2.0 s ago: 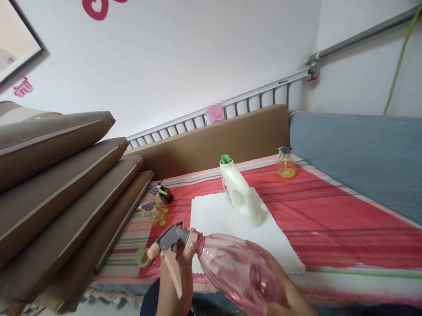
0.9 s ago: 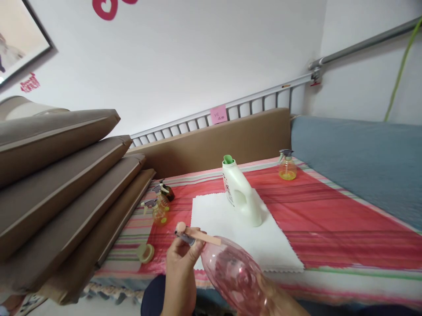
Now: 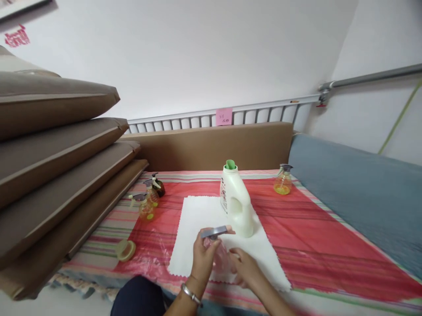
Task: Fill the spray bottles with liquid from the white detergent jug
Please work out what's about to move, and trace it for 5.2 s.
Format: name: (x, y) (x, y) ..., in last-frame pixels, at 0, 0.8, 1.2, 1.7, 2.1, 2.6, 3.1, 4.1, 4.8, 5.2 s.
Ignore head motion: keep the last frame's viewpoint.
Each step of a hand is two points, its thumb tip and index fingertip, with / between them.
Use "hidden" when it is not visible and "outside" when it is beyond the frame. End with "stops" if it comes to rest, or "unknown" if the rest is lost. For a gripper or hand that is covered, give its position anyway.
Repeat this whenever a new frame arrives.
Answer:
pink spray bottle: (222, 257) (216, 246) (216, 245) (217, 246) (217, 245) (216, 248) (213, 262) (214, 263) (212, 264) (216, 258)
left hand: (218, 237)/(218, 230) (225, 245)/(221, 240) (228, 248)/(222, 240) (228, 246)/(221, 239) (229, 248)/(221, 237) (226, 245)/(220, 239) (226, 254)/(224, 244) (224, 251)/(222, 238) (222, 255)/(221, 254) (217, 241)/(221, 236)
right hand: (230, 251)/(230, 252) (218, 234)/(220, 235) (219, 230)/(221, 233) (219, 237)/(221, 239) (219, 236)/(221, 239) (218, 238)/(222, 240) (215, 239)/(220, 242) (216, 238)/(220, 241) (217, 242)/(218, 241) (218, 238)/(217, 234)

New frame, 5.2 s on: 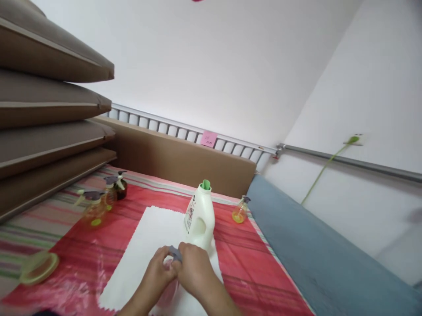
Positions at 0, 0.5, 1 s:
pink spray bottle: (169, 285) (174, 260) (171, 267)

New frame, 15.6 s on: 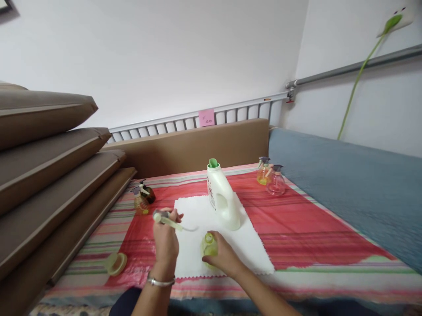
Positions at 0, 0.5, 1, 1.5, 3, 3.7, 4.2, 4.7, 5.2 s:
white detergent jug: (223, 196) (223, 196) (223, 196) (218, 198) (251, 250) (252, 247) (252, 246) stops
yellow-green spray bottle: (210, 248) (213, 242) (208, 236) (210, 242) (214, 243) stops
gray and green spray head: (165, 218) (210, 249) (211, 248) (217, 256) (221, 257) stops
left hand: (176, 209)/(172, 212) (209, 246)/(212, 241) (202, 252)/(204, 231) (204, 262)/(204, 232) (208, 266)/(208, 234) stops
right hand: (206, 258)/(208, 233) (211, 266)/(204, 235) (211, 255)/(206, 231) (223, 201)/(226, 202) (264, 244)/(274, 251) (262, 240)/(274, 245) (259, 235)/(270, 239) (257, 233)/(270, 236) (255, 231)/(269, 236)

